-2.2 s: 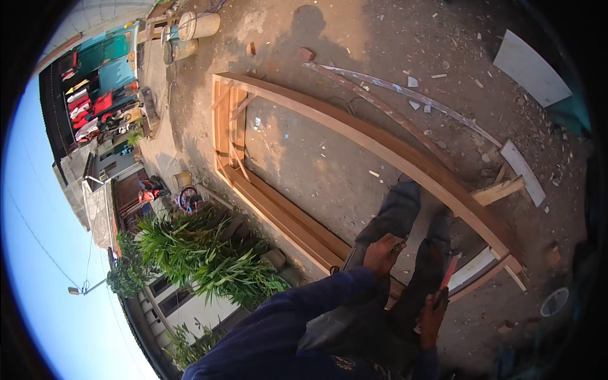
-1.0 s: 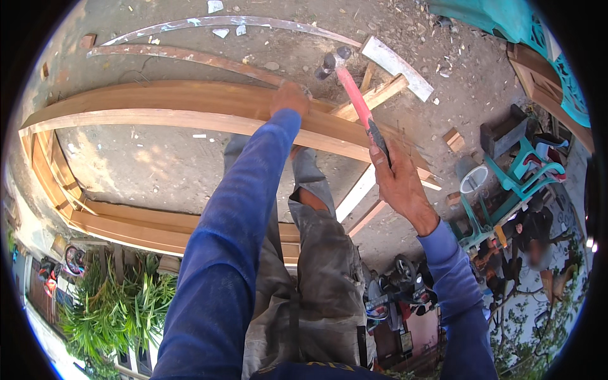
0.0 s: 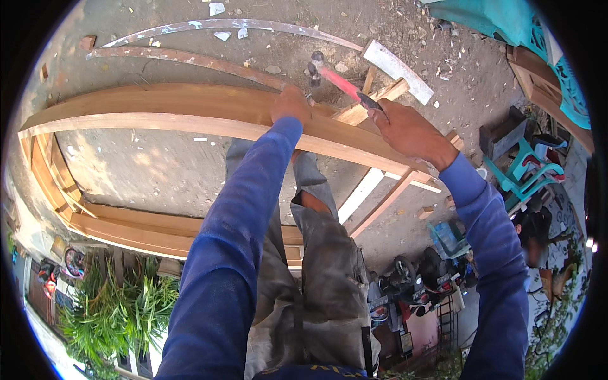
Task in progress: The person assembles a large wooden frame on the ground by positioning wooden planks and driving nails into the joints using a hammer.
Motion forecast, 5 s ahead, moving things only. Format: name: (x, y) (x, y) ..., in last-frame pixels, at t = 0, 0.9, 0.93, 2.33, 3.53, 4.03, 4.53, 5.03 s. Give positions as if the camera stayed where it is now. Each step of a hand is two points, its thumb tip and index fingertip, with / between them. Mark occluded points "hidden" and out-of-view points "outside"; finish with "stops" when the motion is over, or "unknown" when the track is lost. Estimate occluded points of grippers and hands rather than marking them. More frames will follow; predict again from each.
red-handled hammer: (343, 85) outside outside outside (350, 103) (333, 90) (351, 91) (391, 97)
handful of nails: (309, 101) (200, 97) (200, 95) (214, 89) (213, 90) (209, 92) (203, 94) (191, 96)
left hand: (308, 101)/(301, 95) (209, 80)/(196, 99) (208, 80)/(196, 99) (214, 78)/(205, 94) (213, 78)/(205, 91) (213, 79)/(204, 95) (210, 82)/(201, 98) (204, 80)/(191, 91)
right hand: (371, 111)/(383, 114) outside/(381, 0) outside outside/(354, 9) (381, 121)/(397, 139) (360, 99)/(383, 116) (384, 121)/(392, 145) (375, 132)/(368, 151)

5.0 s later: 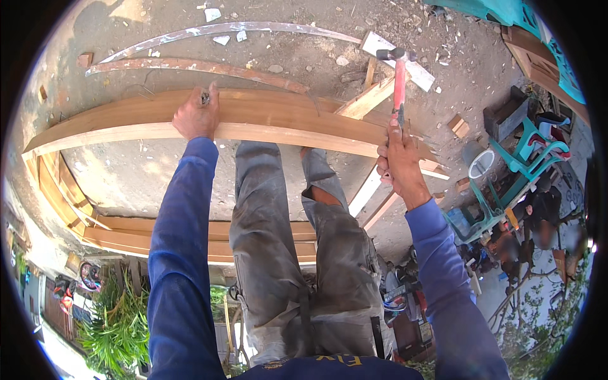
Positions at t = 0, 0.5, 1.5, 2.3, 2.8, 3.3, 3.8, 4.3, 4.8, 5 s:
red-handled hammer: (400, 88) (394, 128) (372, 156) (367, 134) (377, 113) (352, 90) (352, 94) (348, 70) outside (330, 37)
handful of nails: (204, 99) (264, 148) (331, 192) (282, 131) (307, 104) (311, 105) (312, 111) (181, 127) hidden hidden
left hand: (216, 83)/(204, 94) (276, 145)/(277, 148) (339, 187)/(345, 185) (304, 127)/(304, 133) (314, 105)/(309, 105) (318, 105)/(316, 104) (318, 107)/(317, 107) (194, 117)/(156, 129) (208, 126)/(166, 123) (210, 125)/(169, 123)
right hand: (387, 123)/(382, 142) (374, 159)/(362, 173) (339, 203)/(346, 200) (361, 192)/(365, 189) (397, 169)/(398, 171) (392, 135)/(400, 135) (392, 128)/(405, 133) (383, 110)/(398, 117) (399, 47)/(413, 66) (378, 81)/(395, 108)

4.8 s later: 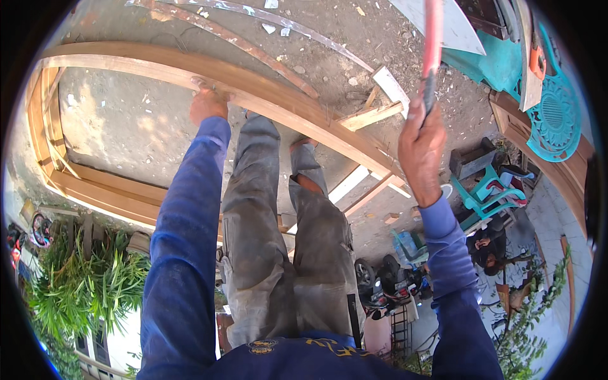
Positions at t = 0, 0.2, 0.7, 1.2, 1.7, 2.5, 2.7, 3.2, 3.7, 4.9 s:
red-handled hammer: (433, 40) (376, 69) (358, 98) (356, 107) (352, 115) (333, 135) (382, 142) (324, 164) (175, 176) (115, 126)
handful of nails: hidden hidden hidden hidden hidden hidden hidden (233, 218) (182, 229) (130, 203)
left hand: (231, 96)/(192, 80) (233, 96)/(195, 81) (234, 91)/(195, 77) (241, 95)/(202, 78) (236, 94)/(201, 80) (213, 88)/(190, 77) (206, 127)/(195, 123) (243, 216)/(247, 213) (184, 238)/(183, 227) (132, 211)/(136, 203)
right hand: (423, 96)/(423, 106) (397, 107)/(399, 126) (380, 120)/(388, 133) (377, 142)/(386, 153) (360, 149)/(364, 164) (327, 160)/(312, 170) (356, 167)/(341, 175) (287, 209)/(293, 212) (177, 239)/(186, 230) (127, 206)/(134, 197)

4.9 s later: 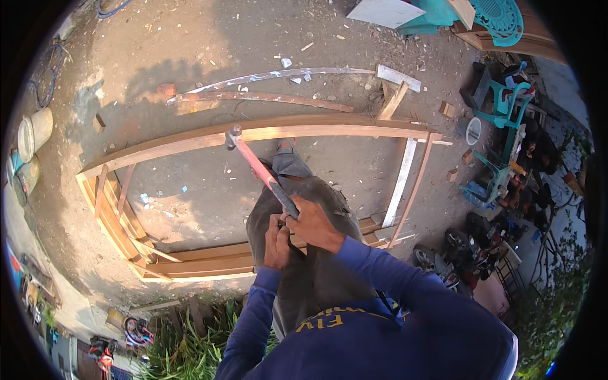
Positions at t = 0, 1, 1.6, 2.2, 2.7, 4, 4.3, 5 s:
red-handled hammer: (257, 168) (277, 102) (245, 93) (248, 93) (228, 78) hidden (237, 95) (167, 25)
handful of nails: (282, 221) (237, 116) (247, 116) (250, 115) (242, 120) (186, 131) (188, 126) (186, 133)
left hand: (287, 225)/(287, 220) (241, 114)/(240, 116) (249, 116)/(248, 117) (251, 115)/(251, 117) (246, 118)/(244, 120) (186, 120)/(184, 132) (190, 117)/(189, 128) (186, 123)/(184, 134)
right hand: (289, 216)/(291, 209) (294, 133)/(302, 136) (268, 104)/(279, 102) (270, 96)/(280, 95) (254, 81)/(266, 82) (159, 27)/(175, 21) (257, 98)/(271, 95) (183, 43)/(206, 47)

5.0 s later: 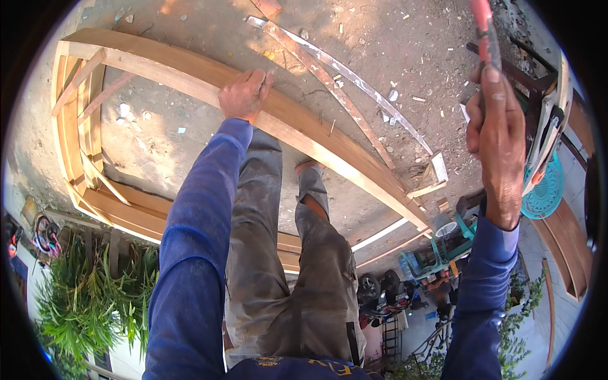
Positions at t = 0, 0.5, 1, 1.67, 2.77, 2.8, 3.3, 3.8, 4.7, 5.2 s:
red-handled hammer: (485, 24) (404, 60) (382, 151) (358, 148) (374, 174) (375, 173) (376, 153) (377, 141) (383, 132) (368, 153)
handful of nails: (262, 85) (266, 87) (261, 84) (247, 142) (314, 114) (315, 115) (321, 121) (323, 120) (325, 123) (319, 123)
left hand: (272, 73)/(259, 84) (277, 74)/(262, 87) (276, 73)/(260, 83) (258, 141)/(261, 141) (330, 116)/(320, 114) (330, 117)/(321, 115) (330, 123)/(324, 122) (335, 121)/(326, 122) (330, 123)/(326, 121) (327, 123)/(319, 124)
right hand: (479, 79)/(461, 95) (412, 123)/(409, 145) (375, 193)/(363, 205) (343, 178)/(328, 193) (370, 211)/(359, 224) (370, 210)/(359, 224) (378, 200)/(371, 212) (388, 189)/(383, 196) (400, 168)/(402, 187) (391, 186)/(397, 197)

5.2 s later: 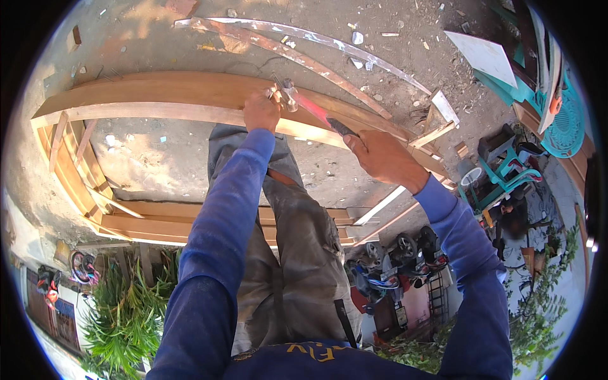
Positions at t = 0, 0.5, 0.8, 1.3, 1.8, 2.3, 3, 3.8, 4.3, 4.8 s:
red-handled hammer: (313, 108) (309, 78) (316, 24) outside hidden outside (303, 86) (332, 79) (307, 114) (261, 178)
handful of nails: (273, 93) (277, 96) (280, 93) (206, 117) hidden hidden hidden hidden (204, 209) hidden
left hand: (280, 90)/(274, 94) (284, 91)/(279, 95) (287, 89)/(284, 96) (220, 103)/(204, 101) (180, 104)/(143, 99) (181, 101)/(158, 101) (187, 96)/(160, 98) (163, 104)/(142, 105) (200, 187)/(209, 189) (253, 232)/(255, 223)
right hand: (348, 137)/(366, 149) (339, 109)/(360, 122) (342, 86)/(358, 105) (355, 15)/(365, 45) unknown

